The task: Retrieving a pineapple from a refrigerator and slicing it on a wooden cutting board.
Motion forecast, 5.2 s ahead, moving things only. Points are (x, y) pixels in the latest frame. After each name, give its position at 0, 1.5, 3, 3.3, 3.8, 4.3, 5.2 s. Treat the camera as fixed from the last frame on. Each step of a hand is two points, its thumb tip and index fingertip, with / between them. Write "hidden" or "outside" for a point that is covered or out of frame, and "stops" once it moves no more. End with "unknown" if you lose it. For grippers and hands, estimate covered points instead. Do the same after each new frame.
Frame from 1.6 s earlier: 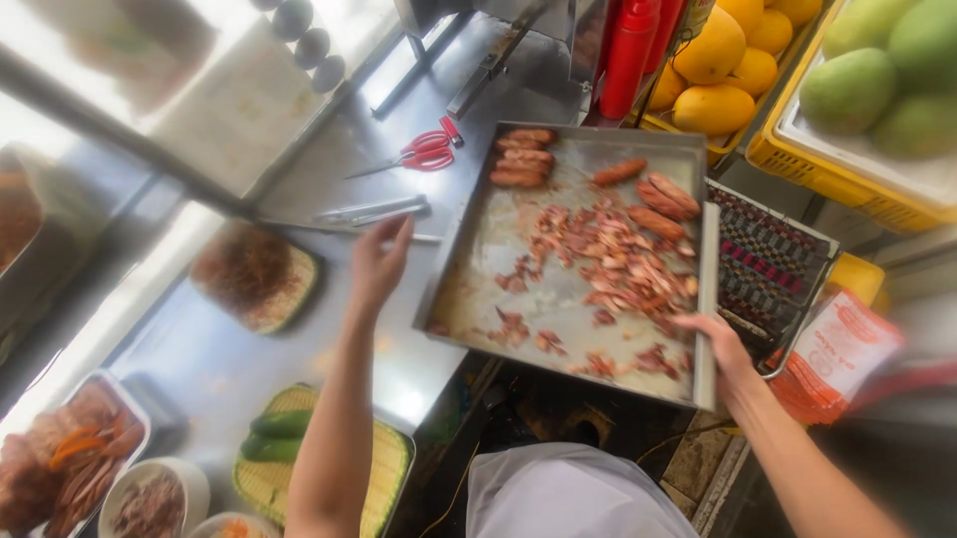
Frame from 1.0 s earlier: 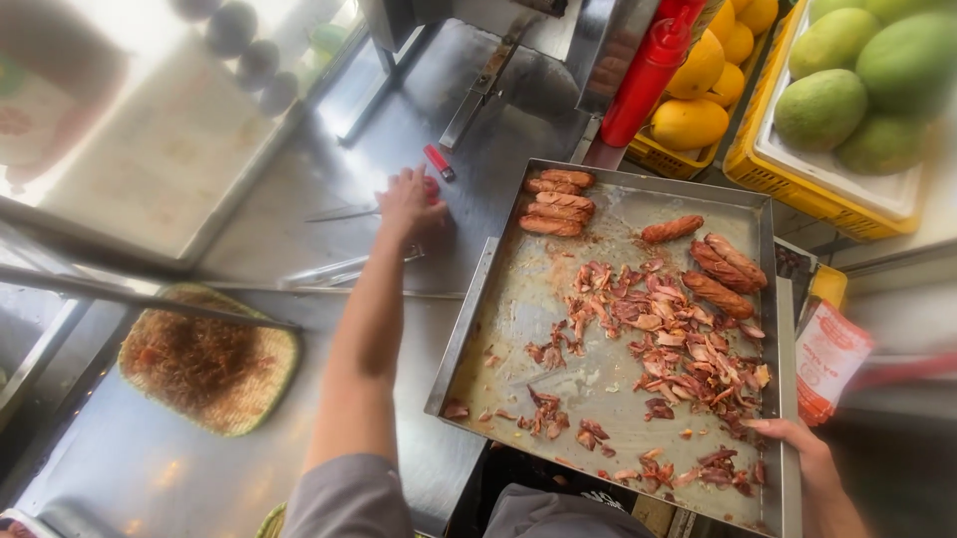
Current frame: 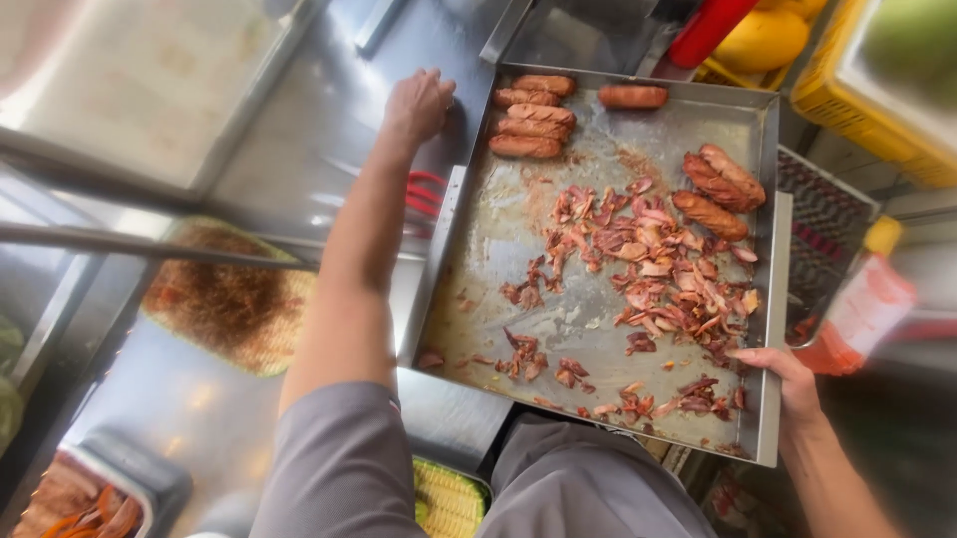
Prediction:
metal tray of sausages and meat: (601, 251) (512, 56) hidden hidden hidden hidden hidden
small metal drawer: hidden hidden (616, 72) (616, 72) (558, 142) hidden hidden
wooden-handled knife: hidden hidden hidden hidden hidden (313, 258) (249, 303)
left hand: (438, 102)/(440, 98) (426, 116)/(430, 139) (650, 36)/(648, 29) (554, 131)/(550, 146) (548, 173)/(557, 170) (556, 159)/(551, 155) outside
right hand: (746, 351)/(724, 351) (600, 120)/(582, 118) outside outside/(694, 5) (576, 108)/(567, 110) (539, 156)/(520, 163) (272, 348)/(259, 318)

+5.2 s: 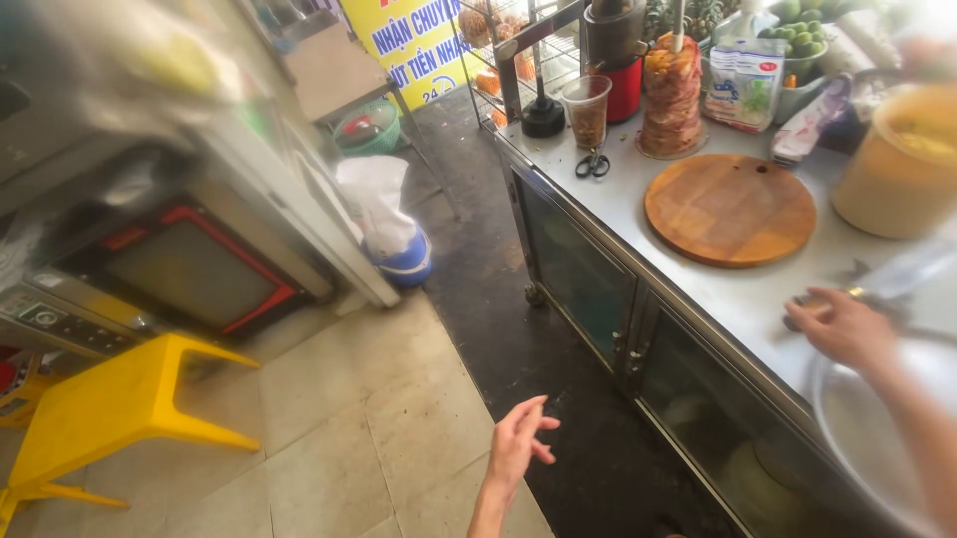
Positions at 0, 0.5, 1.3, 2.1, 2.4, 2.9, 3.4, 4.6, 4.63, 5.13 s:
wooden-handled knife: (875, 287) (875, 249) (870, 229) (784, 162) (783, 166) (754, 133) (773, 158) (763, 151) (763, 152) (755, 158)
peeled pineapple wedge: hidden hidden hidden (724, 86) (724, 86) (737, 146) (717, 189) (740, 189) stops
left hand: (534, 407)/(543, 397) (672, 204)/(682, 188) outside (736, 150)/(740, 142) (727, 172)/(730, 156) (720, 219)/(732, 192) (726, 173)/(741, 157) (713, 228)/(740, 199) stops
right hand: (790, 310)/(815, 292) (794, 288)/(826, 278) (786, 293)/(871, 300) (746, 220)/(756, 229) (742, 229)/(756, 236) (720, 207)/(745, 198) (739, 227)/(757, 231) (725, 222)/(742, 224) (727, 221)/(744, 224) (718, 227)/(738, 228)

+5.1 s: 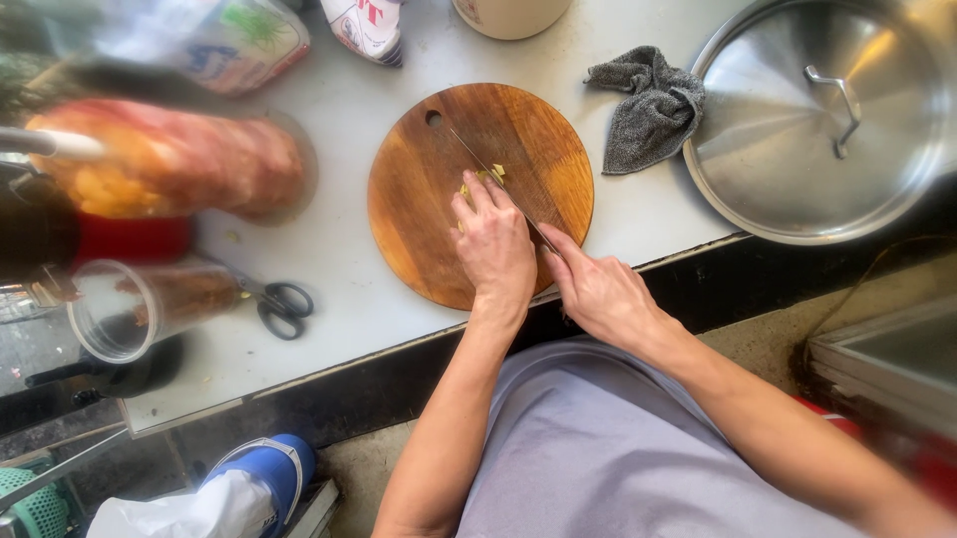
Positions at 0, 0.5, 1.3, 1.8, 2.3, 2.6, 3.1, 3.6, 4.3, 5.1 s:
wooden-handled knife: (505, 194) (521, 214) (515, 207) (483, 192) (497, 177) (505, 167) (490, 190) (503, 182) (487, 226) (461, 209)
peeled pineapple wedge: (478, 185) (479, 186) (476, 188) (467, 185) (464, 191) (458, 183) (471, 181) (478, 183) (468, 215) (467, 221)
left hand: (505, 225)/(480, 178) (497, 221)/(480, 176) (501, 232)/(478, 179) (503, 221)/(476, 181) (522, 232)/(477, 179) (505, 228)/(467, 173) (498, 229)/(471, 178) (494, 226)/(474, 177) (458, 231)/(443, 194) (466, 238)/(443, 195)
right hand: (553, 260)/(548, 221) (570, 284)/(563, 242) (564, 274)/(556, 234) (558, 269)/(549, 228) unknown

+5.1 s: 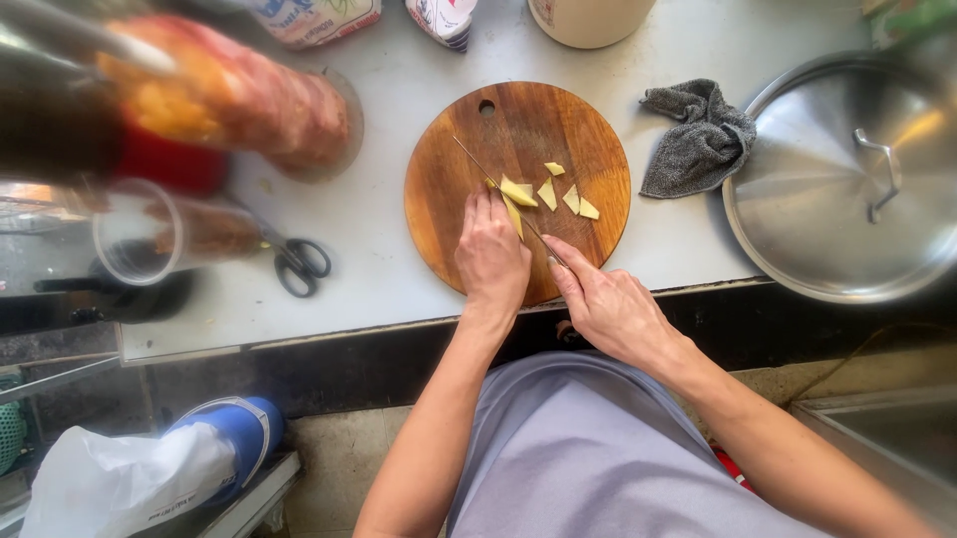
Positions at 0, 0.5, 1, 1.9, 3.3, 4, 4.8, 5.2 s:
wooden-handled knife: (508, 203) (518, 196) (521, 216) (534, 219) (509, 190) (515, 189) (510, 193) (520, 208)
left hand: (502, 234)/(489, 187) (503, 227)/(488, 188) (501, 231)/(489, 191) (504, 232)/(492, 184) (494, 180)/(488, 193) stops
right hand: (561, 274)/(552, 235) (560, 261)/(552, 228) (565, 278)/(556, 242) (579, 284)/(572, 247) (562, 264)/(554, 227) (568, 261)/(561, 226) (567, 263)/(560, 227) (574, 280)/(564, 240)

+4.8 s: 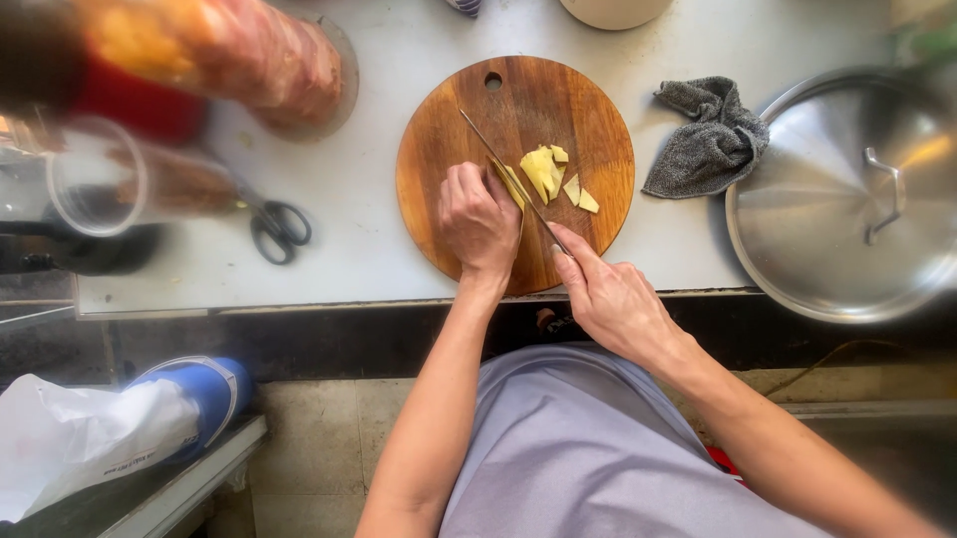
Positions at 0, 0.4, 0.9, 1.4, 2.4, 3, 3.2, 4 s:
wooden-handled knife: (511, 179) (520, 197) (510, 176) (512, 190) (522, 176) (507, 187) (515, 172) (525, 211)
right hand: (563, 259)/(559, 221) (569, 277)/(563, 234) (560, 256)/(556, 218) (559, 265)/(553, 227) (563, 251)/(560, 216) (554, 264)/(547, 226) (558, 248)/(554, 214) (572, 283)/(565, 244)

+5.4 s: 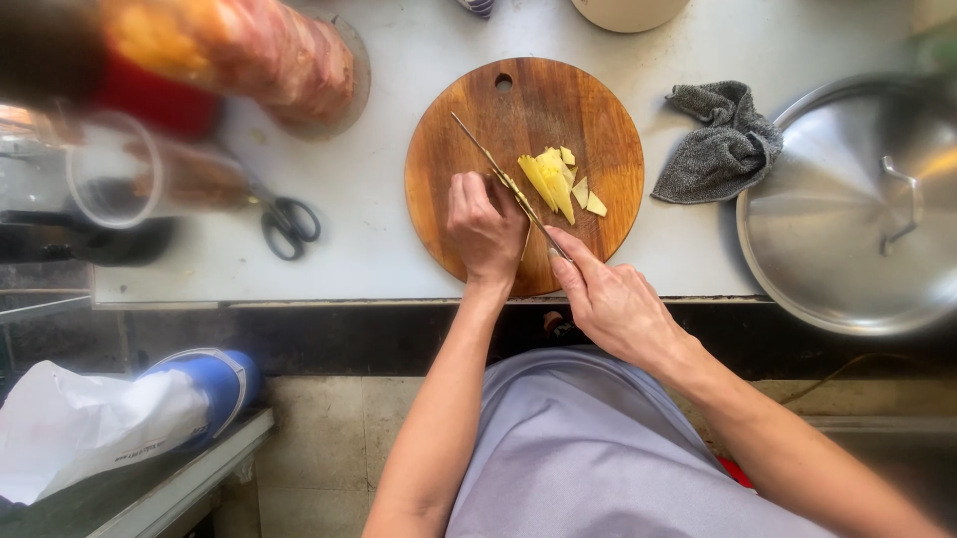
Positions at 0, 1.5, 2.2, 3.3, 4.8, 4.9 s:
wooden-handled knife: (508, 184) (518, 200) (508, 192) (530, 217) (507, 195) (505, 197)
right hand: (561, 264)/(555, 226) (573, 282)/(564, 241) (564, 271)/(555, 232) (576, 292)/(568, 251) (560, 274)/(552, 236) (561, 276)/(552, 235)

